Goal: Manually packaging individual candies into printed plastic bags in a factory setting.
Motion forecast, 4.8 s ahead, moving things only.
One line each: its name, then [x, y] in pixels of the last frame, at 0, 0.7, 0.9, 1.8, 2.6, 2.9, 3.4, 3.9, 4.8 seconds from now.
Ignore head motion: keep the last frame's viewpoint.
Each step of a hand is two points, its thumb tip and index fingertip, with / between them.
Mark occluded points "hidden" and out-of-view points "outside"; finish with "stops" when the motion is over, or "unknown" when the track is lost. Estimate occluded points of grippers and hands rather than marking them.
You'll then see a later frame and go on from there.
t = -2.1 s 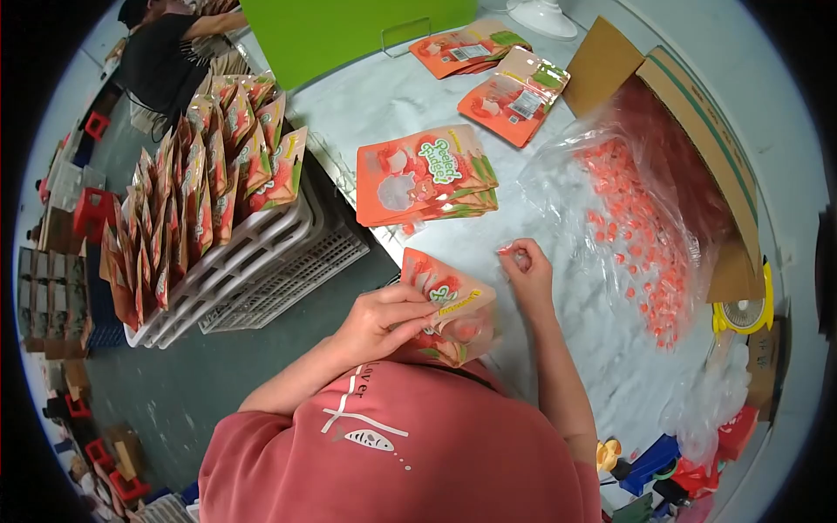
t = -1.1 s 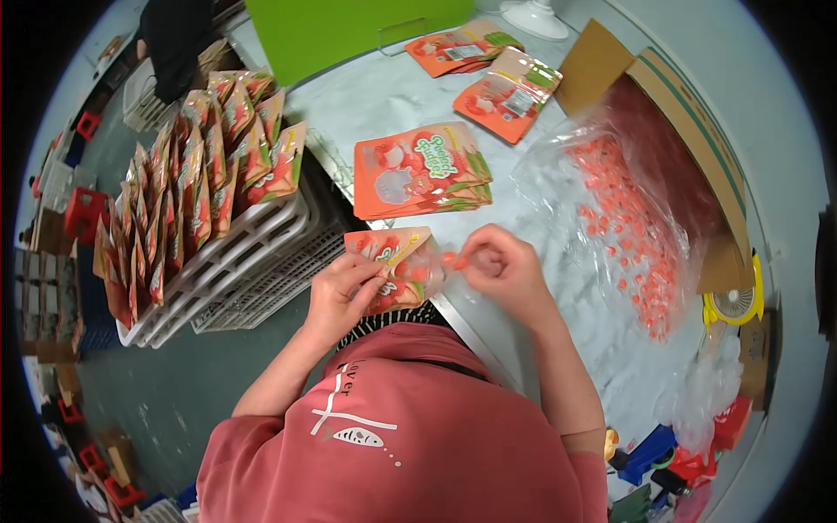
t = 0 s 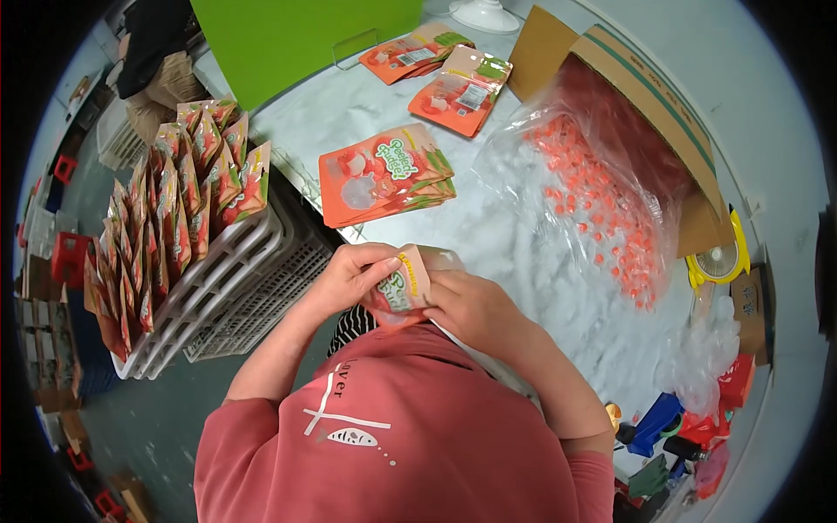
orange printed candy pouch: [408, 285] [427, 307] [428, 303] [431, 308] [443, 304] [442, 307] [446, 318] [455, 327] [453, 299]
left hand: [395, 262]/[404, 258] [417, 291]/[431, 283] [411, 289]/[424, 283] [418, 295]/[431, 290] [420, 288]/[425, 283] [417, 283]/[420, 286] [444, 308]/[446, 308] [457, 307]/[454, 307] [405, 283]/[411, 286]
right hand: [431, 318]/[428, 299] [428, 341]/[426, 312] [431, 341]/[433, 305] [438, 350]/[433, 320] [471, 312]/[467, 289] [471, 311]/[467, 299] [459, 312]/[468, 313] [473, 319]/[491, 320] [483, 294]/[492, 299]

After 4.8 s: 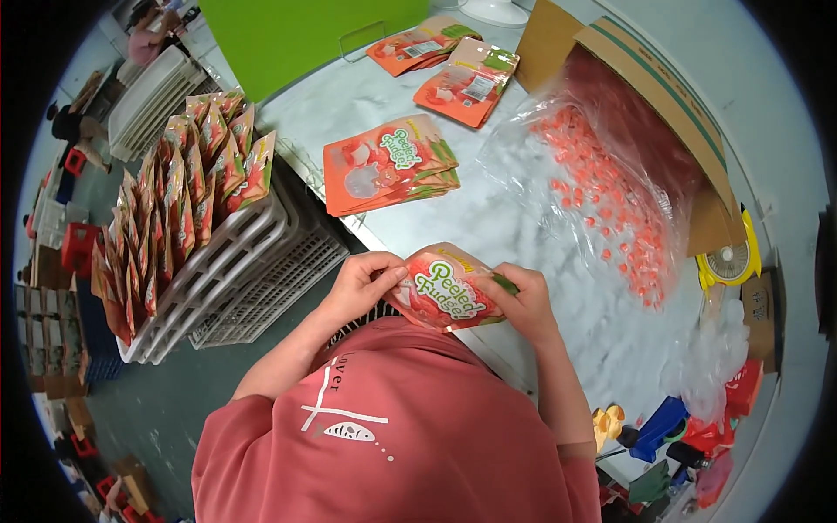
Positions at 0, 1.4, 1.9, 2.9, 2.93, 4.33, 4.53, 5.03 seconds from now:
orange printed candy pouch: [446, 288] [117, 304] [111, 324] [95, 310] [95, 310] hidden hidden hidden
orange printed candy pouch: [385, 161] [385, 161] [385, 161] [410, 171] [412, 175] [410, 250] [419, 249] [423, 258]
left hand: [402, 272]/[408, 276] [112, 298]/[115, 295] [106, 321]/[107, 316] [210, 251]/[198, 228] [239, 252]/[231, 227] [451, 281]/[442, 286] [455, 296]/[449, 294] [464, 311]/[458, 309]
right hand: [480, 284]/[490, 290] [377, 291]/[373, 288] [366, 286]/[365, 282] [470, 180]/[478, 172] [469, 186]/[475, 179] [467, 289]/[475, 288] [462, 300]/[462, 294] [469, 299]/[459, 287]

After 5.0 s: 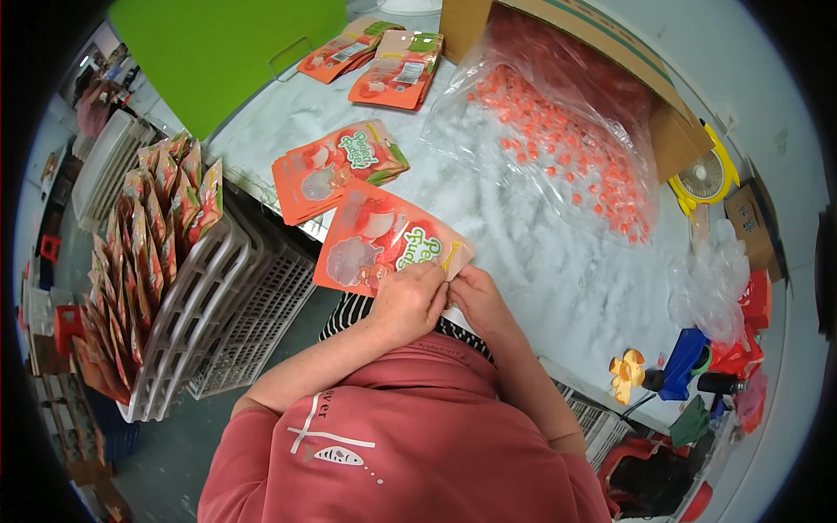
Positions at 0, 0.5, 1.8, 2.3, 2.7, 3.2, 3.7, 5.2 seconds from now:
orange printed candy pouch: [390, 246] [391, 245] [423, 288] [434, 319] [409, 304] [384, 298] [382, 290] [367, 297]
bunch of wrapped orange candies: hidden hidden hidden [610, 201] [610, 201] [602, 188] [525, 231] [454, 219]
left hand: [443, 287]/[437, 286] [450, 301]/[445, 297] [458, 332]/[474, 288] [431, 345]/[439, 311] [392, 303]/[405, 289] [358, 293]/[367, 284] [353, 286]/[357, 280] [340, 295]/[341, 291]
right hand: [447, 276]/[434, 267] [444, 273]/[432, 246] [435, 311]/[425, 284] [431, 347]/[416, 333] [543, 264]/[530, 255] [589, 184]/[608, 172] [504, 239]/[518, 201] [430, 294]/[431, 254]

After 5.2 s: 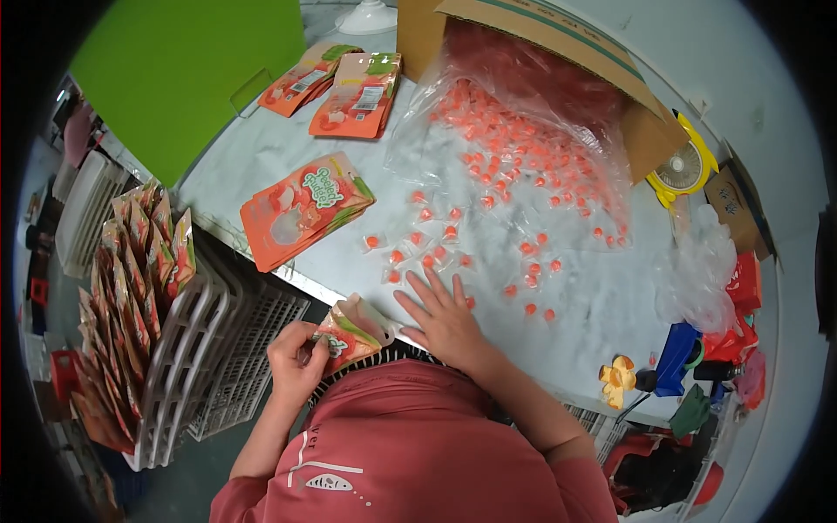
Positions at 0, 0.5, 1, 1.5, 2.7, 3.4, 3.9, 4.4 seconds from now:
orange printed candy pouch: [345, 339] [348, 341] [347, 345] [349, 349] [350, 354] [351, 357] [350, 358] [344, 358]
left hand: [319, 339]/[319, 334] [322, 341]/[322, 338] [320, 347]/[321, 341] [325, 351]/[326, 346] [325, 356]/[327, 347] [326, 360]/[327, 354] stops
right hand: [409, 325]/[405, 287] [438, 277]/[440, 250] [442, 277]/[442, 257] [419, 249]/[415, 224] [415, 248]/[405, 232] [417, 242]/[410, 219] [414, 242]/[411, 217] [372, 245]/[372, 224]

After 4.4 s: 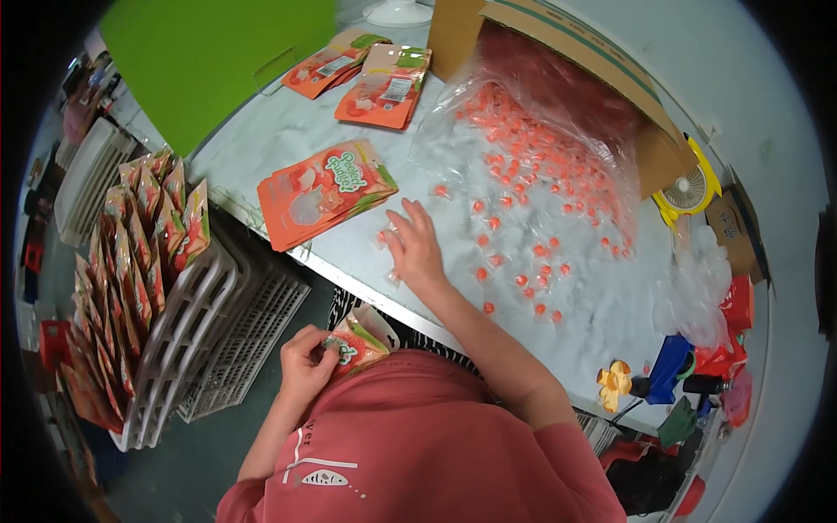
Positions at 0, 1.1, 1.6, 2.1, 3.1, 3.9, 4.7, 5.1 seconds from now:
wrapped orange candy: hidden hidden hidden hidden hidden [539, 309] [529, 297] [535, 289]
right hand: [391, 234]/[393, 213] [479, 248]/[493, 222] [499, 274]/[505, 259] [476, 229]/[485, 215] [496, 249]/[502, 228] [508, 310]/[508, 287] [526, 299]/[542, 287] [528, 299]/[534, 294]

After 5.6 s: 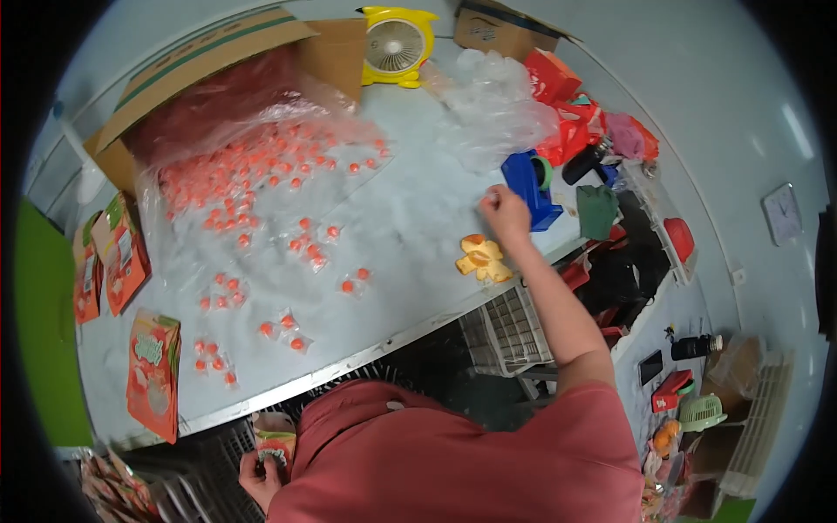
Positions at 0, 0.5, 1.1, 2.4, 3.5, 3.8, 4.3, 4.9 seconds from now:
wrapped orange candy: [489, 197] [506, 210] stops
wrapped orange candy: [348, 285] [348, 285] [348, 285] [287, 319] [297, 325] stops
wrapped orange candy: [362, 273] [365, 271] [349, 293] [376, 278] [362, 242] [364, 241] [364, 241] [337, 244]
right hand: [487, 200]/[493, 192] [371, 286]/[367, 262] [356, 302]/[350, 286] [287, 353]/[267, 323] [374, 264]/[364, 246] [373, 281]/[359, 269] [354, 290]/[340, 279] [364, 250]/[342, 241]

